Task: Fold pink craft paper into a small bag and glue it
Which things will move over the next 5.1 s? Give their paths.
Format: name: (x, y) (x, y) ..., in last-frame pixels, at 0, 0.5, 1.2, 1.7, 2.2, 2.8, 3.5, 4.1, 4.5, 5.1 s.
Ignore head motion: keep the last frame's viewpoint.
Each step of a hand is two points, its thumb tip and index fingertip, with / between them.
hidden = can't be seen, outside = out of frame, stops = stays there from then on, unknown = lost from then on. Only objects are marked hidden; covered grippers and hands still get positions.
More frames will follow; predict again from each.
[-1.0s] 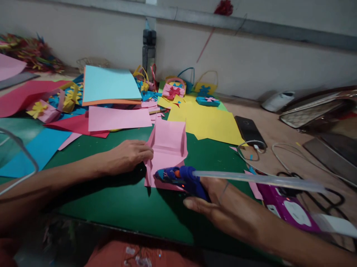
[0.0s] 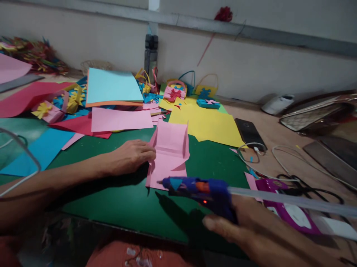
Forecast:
folded pink paper bag: (169, 156) (170, 158) (170, 157) (175, 160) (176, 162) (176, 162) (178, 163) (175, 160) (175, 159) (174, 158)
blue hot glue gun: (205, 193) (217, 174) (221, 180) (206, 186) (195, 186) (194, 192) (242, 203) (234, 200) (247, 204) (224, 246)
left hand: (149, 156)/(154, 159) (146, 176)/(153, 174) (150, 183)/(156, 181) (159, 167)/(163, 170) (159, 171)/(161, 174) (153, 167)/(158, 173) (156, 178)/(168, 174) (153, 222)/(163, 189) (155, 233)/(167, 197) (169, 204)/(171, 189)
right hand: (202, 209)/(207, 211) (210, 191)/(221, 209) (209, 195)/(208, 195) (205, 200)/(198, 186) (200, 204)/(199, 197) (204, 211)/(197, 199) (231, 220)/(231, 229) (225, 217)/(214, 194) (225, 211)/(209, 181) outside/(216, 250)

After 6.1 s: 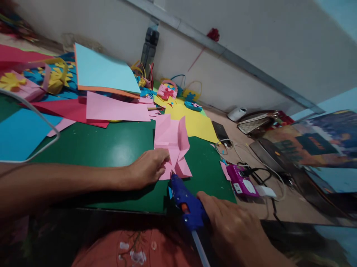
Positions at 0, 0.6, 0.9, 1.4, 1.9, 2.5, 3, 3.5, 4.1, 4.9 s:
blue hot glue gun: (186, 205) (203, 179) (204, 176) (214, 192) (245, 158) (211, 153) (216, 152) stops
left hand: (161, 168)/(166, 166) (162, 166)/(167, 167) (163, 167)/(167, 166) (163, 167)/(167, 168) (164, 169)/(168, 172) (165, 172)/(161, 178) (166, 176)/(167, 175) (170, 195)/(172, 176) (168, 188)/(168, 177) (167, 188)/(167, 177)
right hand: (216, 211)/(197, 195) (203, 189)/(204, 193) (204, 189)/(211, 196) (215, 203)/(211, 202) (241, 167)/(241, 148) (223, 159)/(218, 155) (183, 187)/(178, 165) (181, 204)/(177, 170) (177, 203)/(176, 171) (184, 161)/(175, 160)

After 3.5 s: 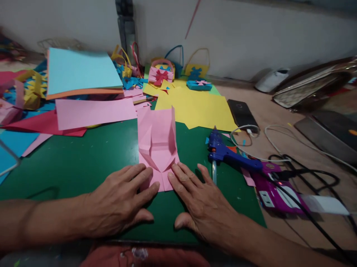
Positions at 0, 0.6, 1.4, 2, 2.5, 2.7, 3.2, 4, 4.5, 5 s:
left hand: (152, 212)/(158, 186) (151, 203)/(153, 187) (150, 203)/(153, 186) (150, 204)/(154, 187) (150, 204)/(157, 186) (151, 205)/(157, 186) (150, 204)/(158, 187) (151, 205)/(159, 188) (153, 210)/(161, 185) (153, 209)/(161, 186)
right hand: (170, 224)/(167, 177) (163, 223)/(165, 178) (168, 168)/(161, 166) (179, 159)/(171, 169) (173, 166)/(170, 174) (170, 167)/(164, 170) (179, 161)/(171, 168) (170, 171)/(168, 174) (172, 174)/(178, 177) (177, 173)/(181, 178)

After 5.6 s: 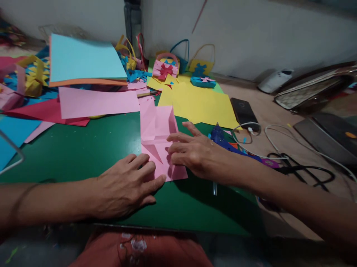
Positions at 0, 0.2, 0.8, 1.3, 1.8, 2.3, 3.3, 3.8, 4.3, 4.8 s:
folded pink paper bag: (160, 142) (159, 142) (158, 141) (158, 141) (160, 141) (161, 141) (162, 141) (166, 141) (167, 141) (169, 141)
left hand: (156, 198)/(164, 178) (155, 197)/(164, 178) (155, 197)/(163, 179) (159, 210)/(163, 177) (161, 211)/(167, 173) (161, 205)/(166, 176) (158, 194)/(161, 174) (158, 192)/(161, 172) (159, 179)/(156, 159) (160, 182)/(153, 170)
right hand: (179, 157)/(175, 165) (172, 159)/(177, 165) (168, 158)/(172, 165) (164, 159)/(168, 163) (184, 175)/(172, 171) (191, 175)/(179, 165) (183, 163)/(168, 152) (179, 163)/(175, 161) (179, 168)/(172, 161) (176, 175)/(169, 165)

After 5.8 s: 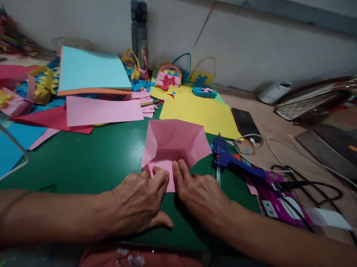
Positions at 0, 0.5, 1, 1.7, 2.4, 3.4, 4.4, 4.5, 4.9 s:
folded pink paper bag: (172, 154) (170, 153) (170, 153) (169, 151) (166, 148) (166, 147) (166, 143) stops
left hand: (172, 225)/(157, 184) (170, 219)/(160, 177) (161, 210)/(160, 177) (159, 186)/(157, 181) (157, 183)/(157, 180) (132, 186)/(147, 182) (150, 210)/(155, 189) (154, 212)/(157, 183) (156, 212)/(157, 178)
right hand: (187, 181)/(173, 165) (178, 188)/(162, 171) (189, 192)/(174, 180) (190, 192)/(183, 193) (170, 179)/(166, 177) (165, 175)/(163, 178) (164, 163)/(160, 165) (164, 163)/(159, 163) (158, 163)/(157, 167)

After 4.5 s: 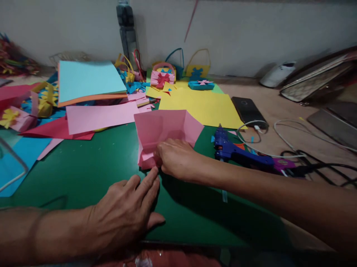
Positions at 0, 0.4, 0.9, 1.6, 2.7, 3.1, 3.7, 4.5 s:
folded pink paper bag: (164, 139) (165, 138) (166, 138) (167, 135) (170, 139) (172, 144) (169, 145) (171, 140)
left hand: (159, 209)/(159, 181) (161, 209)/(160, 176) (161, 209)/(158, 174) (174, 214)/(160, 178) (178, 206)/(168, 172) (173, 211)/(165, 173) (174, 211)/(168, 170) (168, 206)/(162, 176)
right hand: (164, 160)/(160, 161) (159, 161)/(159, 165) (158, 160)/(152, 158) (167, 159)/(160, 155) (197, 179)/(179, 164) (198, 178)/(182, 162) (194, 183)/(177, 166) (166, 183)/(157, 173)

